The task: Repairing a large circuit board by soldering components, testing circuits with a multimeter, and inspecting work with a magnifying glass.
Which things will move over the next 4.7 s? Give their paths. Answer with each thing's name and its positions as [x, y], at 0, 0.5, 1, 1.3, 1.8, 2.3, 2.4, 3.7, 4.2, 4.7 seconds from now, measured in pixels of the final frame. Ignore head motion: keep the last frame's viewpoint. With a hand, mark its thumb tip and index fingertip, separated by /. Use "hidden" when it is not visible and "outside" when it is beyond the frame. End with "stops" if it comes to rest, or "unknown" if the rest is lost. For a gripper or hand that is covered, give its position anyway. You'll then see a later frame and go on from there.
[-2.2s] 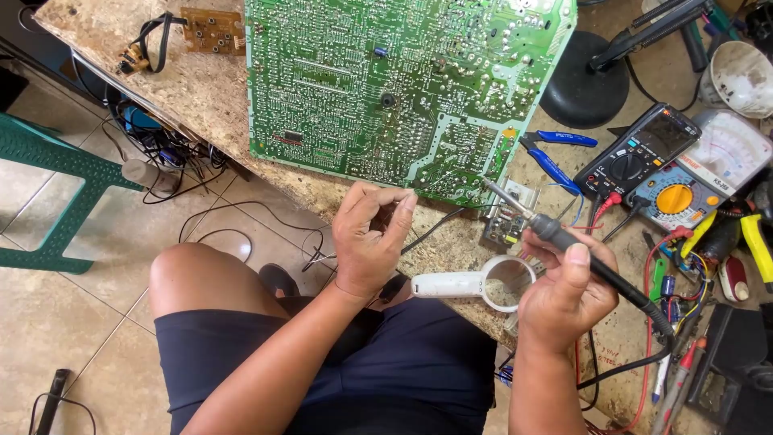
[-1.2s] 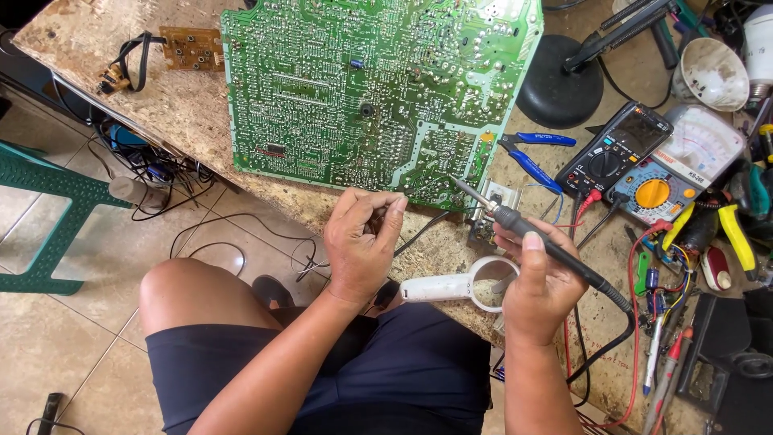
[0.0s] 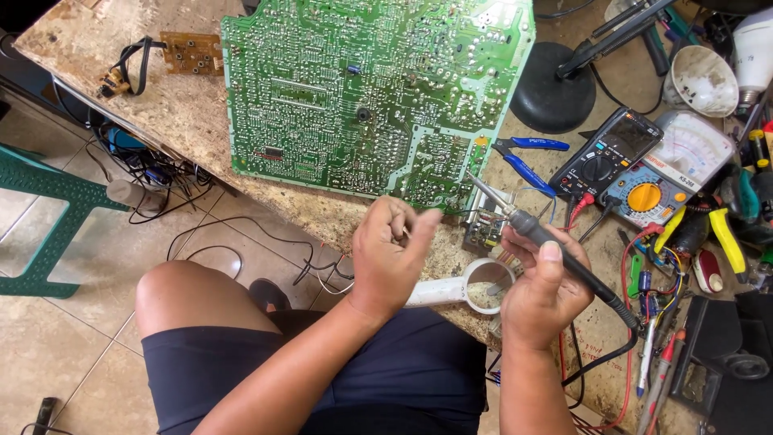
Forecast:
soldering iron: [546, 238] [540, 241] [526, 237] [526, 235] [519, 233] [518, 231] [518, 231] [670, 329] outside outside
left hand: [429, 212]/[400, 241] [445, 201]/[411, 228] [441, 198]/[410, 225] [436, 198]/[405, 227] [438, 197]/[408, 224] [438, 195]/[406, 224] [438, 195]/[407, 224] [445, 198]/[409, 227] [302, 285]/[331, 302] [351, 299]/[340, 302]
right hand: [548, 248]/[545, 228] [540, 249]/[538, 229] [524, 246]/[524, 226] [523, 246]/[524, 224] [518, 242]/[518, 224] [514, 239]/[515, 222] [516, 238]/[516, 222] [667, 341]/[665, 316] outside [732, 392]/[731, 384]

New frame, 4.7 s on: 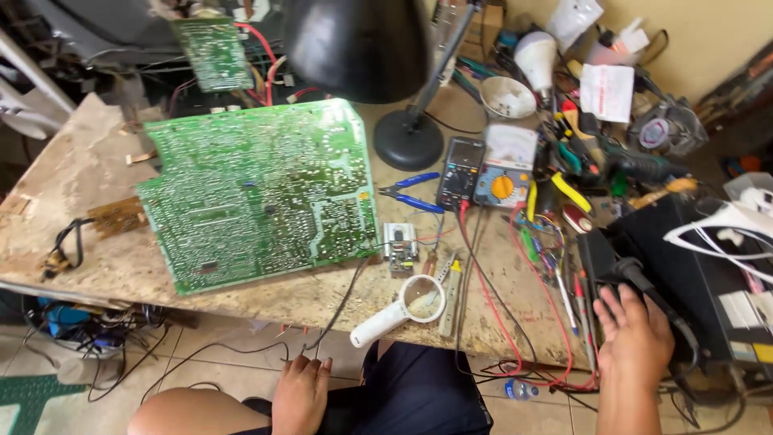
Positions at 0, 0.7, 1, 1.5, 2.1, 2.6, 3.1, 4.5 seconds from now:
white magnifying glass: [401, 311] [401, 311] [401, 311] [401, 311] [422, 317] [542, 280] [536, 286] [536, 286]
left hand: [328, 365]/[321, 373] [314, 405]/[332, 378] [315, 395]/[328, 377] [327, 377]/[319, 363] [411, 354]/[391, 330] [466, 401]/[444, 380] [506, 384]/[502, 392] [558, 337]/[549, 363]
right hand: [628, 294]/[627, 289] [485, 199]/[477, 169] [485, 196]/[476, 172] [449, 301]/[444, 291] [442, 333]/[448, 326] [531, 288]/[539, 278] [508, 321]/[516, 316] [543, 411]/[517, 392]

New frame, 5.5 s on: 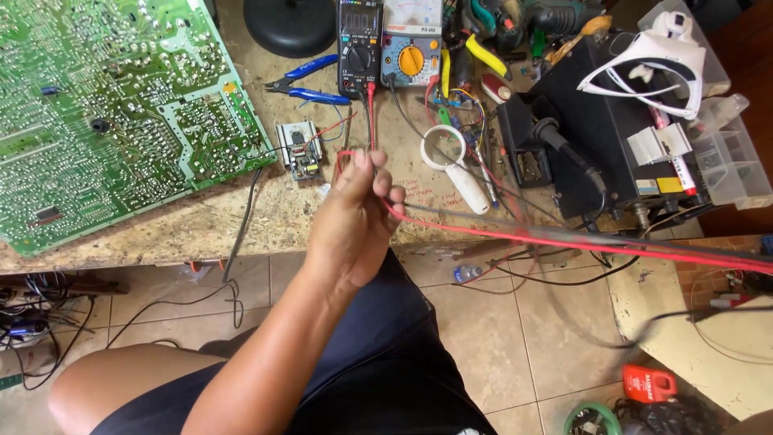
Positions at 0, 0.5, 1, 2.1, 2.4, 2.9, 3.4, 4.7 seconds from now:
red multimeter probe: hidden hidden [617, 244] [180, 340] [185, 332] [172, 332] [166, 330] [283, 295]
black multimeter probe: hidden hidden [635, 257] [195, 337] [199, 332] [185, 334] [179, 331] [293, 294]
gray utility knife with yellow tip: [368, 193] [368, 193] [368, 193] [387, 144] [383, 160] stops
perforated metal tweezers: [355, 176] [355, 176] [355, 176] [379, 148] [377, 154] stops
left hand: [359, 159]/[383, 161] [446, 261]/[459, 275] [404, 309]/[381, 319] [209, 308]/[206, 300] [216, 303]/[215, 298] [208, 303]/[210, 299] [203, 302]/[206, 297] [289, 285]/[284, 257]

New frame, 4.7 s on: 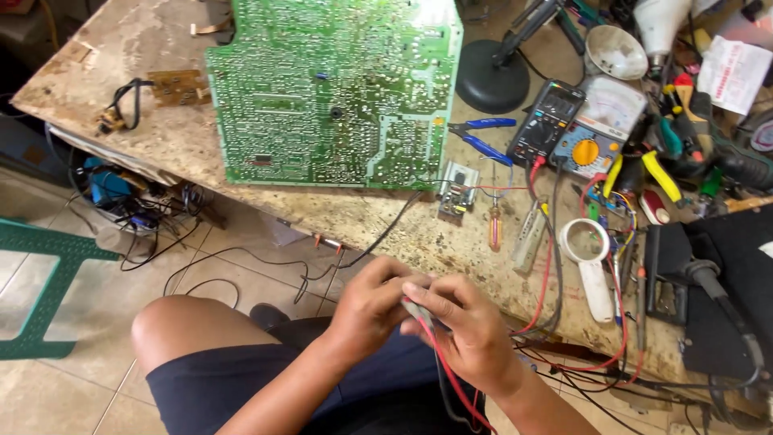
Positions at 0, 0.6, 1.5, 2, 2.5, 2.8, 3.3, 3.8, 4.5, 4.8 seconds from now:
red multimeter probe: [417, 311] [296, 203] [332, 201] [336, 198] [339, 200] [340, 200] [341, 208] [533, 233] [514, 234] [515, 229]
black multimeter probe: [426, 314] [483, 229] [424, 218] [423, 218] [428, 220] [429, 220] [432, 228] [550, 242] [538, 209] [535, 210]
left hand: [423, 304]/[425, 277] [314, 195]/[326, 172] [348, 188]/[348, 182] [353, 185]/[352, 181] [357, 188]/[357, 183] [358, 187]/[357, 185] [360, 198]/[363, 186] [478, 230]/[493, 203] [476, 177]/[478, 171] [452, 167]/[455, 164]
right hand: [413, 326]/[413, 286] [476, 234]/[476, 216] [417, 215]/[417, 204] [416, 217]/[416, 205] [414, 216]/[414, 206] [415, 216]/[415, 206] [420, 225]/[415, 213] [517, 263]/[526, 257] [523, 217]/[520, 200] [464, 198]/[472, 179]

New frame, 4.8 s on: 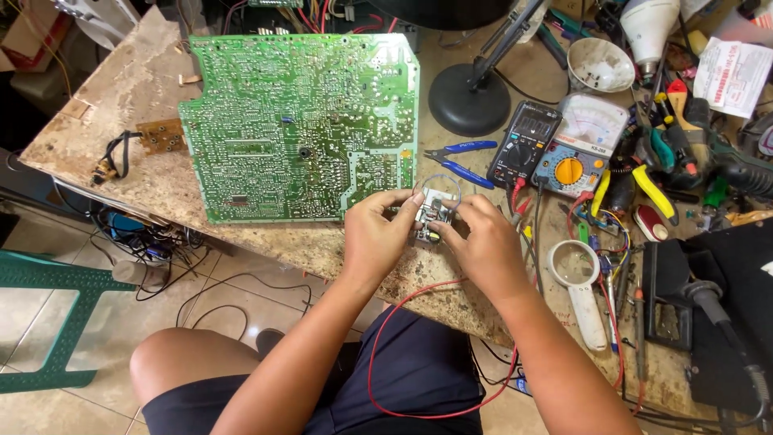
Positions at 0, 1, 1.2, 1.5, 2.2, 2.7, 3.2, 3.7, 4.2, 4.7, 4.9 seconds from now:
soldering iron: [715, 312] [715, 312] [715, 312] [715, 312] [715, 312] [715, 312] [603, 261] [453, 194] [426, 204] stops
red multimeter probe: [489, 254] [484, 225] stops
left hand: [416, 200]/[420, 196] [400, 205]/[396, 208] [401, 204]/[399, 209] [403, 203]/[404, 207] [337, 339]/[339, 358] [331, 360]/[335, 362] [294, 298]/[299, 296] [329, 185]/[326, 187] [342, 184]/[340, 180] stops
right hand: [437, 227]/[445, 208] [549, 235]/[563, 216] [716, 286]/[702, 283] [752, 302]/[732, 279] [732, 309]/[718, 298] [740, 341]/[736, 330] [684, 310]/[666, 273] [486, 215]/[492, 204] [447, 225]/[460, 215] stops

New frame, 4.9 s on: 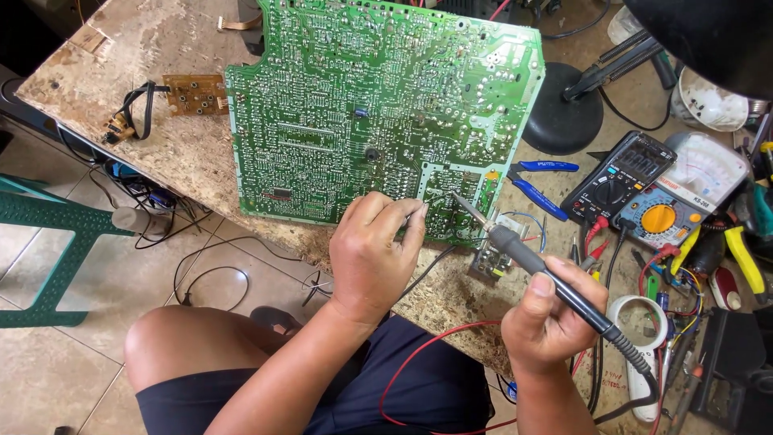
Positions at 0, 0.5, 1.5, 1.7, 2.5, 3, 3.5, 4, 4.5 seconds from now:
soldering iron: [530, 260] [530, 261] [636, 290] [605, 285] [546, 253] [539, 249] [538, 248] [538, 248] [554, 253]
left hand: [419, 208]/[419, 204] [423, 205]/[424, 202] [489, 235]/[493, 232] [476, 234]/[477, 229] [460, 214]/[451, 217] [457, 213]/[452, 206] stops
right hand: [544, 284]/[555, 265] [542, 283]/[555, 266] [679, 327]/[679, 305] [646, 321]/[652, 303] [568, 276]/[577, 261] [557, 266]/[563, 250] [554, 262]/[558, 248] [556, 265]/[561, 249] [577, 272]/[583, 256]

